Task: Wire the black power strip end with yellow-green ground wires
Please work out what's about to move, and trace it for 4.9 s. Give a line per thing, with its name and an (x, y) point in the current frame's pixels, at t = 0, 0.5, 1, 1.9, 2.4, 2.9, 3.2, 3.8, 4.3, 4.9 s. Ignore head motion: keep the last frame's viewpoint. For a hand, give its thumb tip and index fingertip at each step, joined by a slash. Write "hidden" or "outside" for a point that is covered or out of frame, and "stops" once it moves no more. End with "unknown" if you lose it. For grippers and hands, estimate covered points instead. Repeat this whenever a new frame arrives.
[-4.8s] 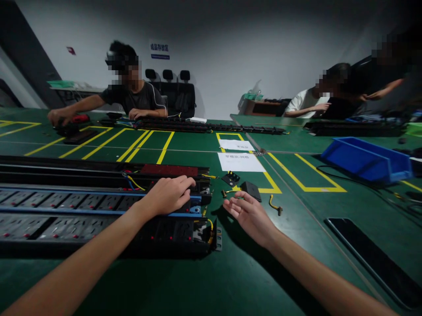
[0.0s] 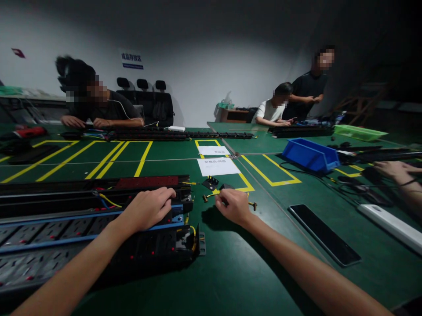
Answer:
right hand: (217, 197)/(221, 204) (210, 203)/(205, 195) (220, 192)/(215, 191) (236, 179)/(229, 188) (237, 178)/(230, 187) unknown

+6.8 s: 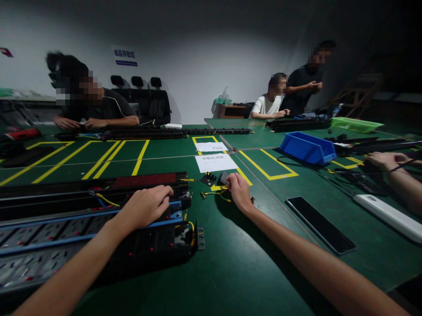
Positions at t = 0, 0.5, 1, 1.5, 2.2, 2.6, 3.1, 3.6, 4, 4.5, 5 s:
right hand: (232, 175)/(227, 182) (232, 175)/(227, 183) (231, 175)/(227, 183) (231, 176)/(227, 183) (232, 175)/(227, 183) (231, 175)/(227, 183) (231, 175)/(227, 183) (203, 203)/(194, 208) (196, 213)/(185, 212) (195, 214)/(186, 209) (195, 214)/(186, 212)

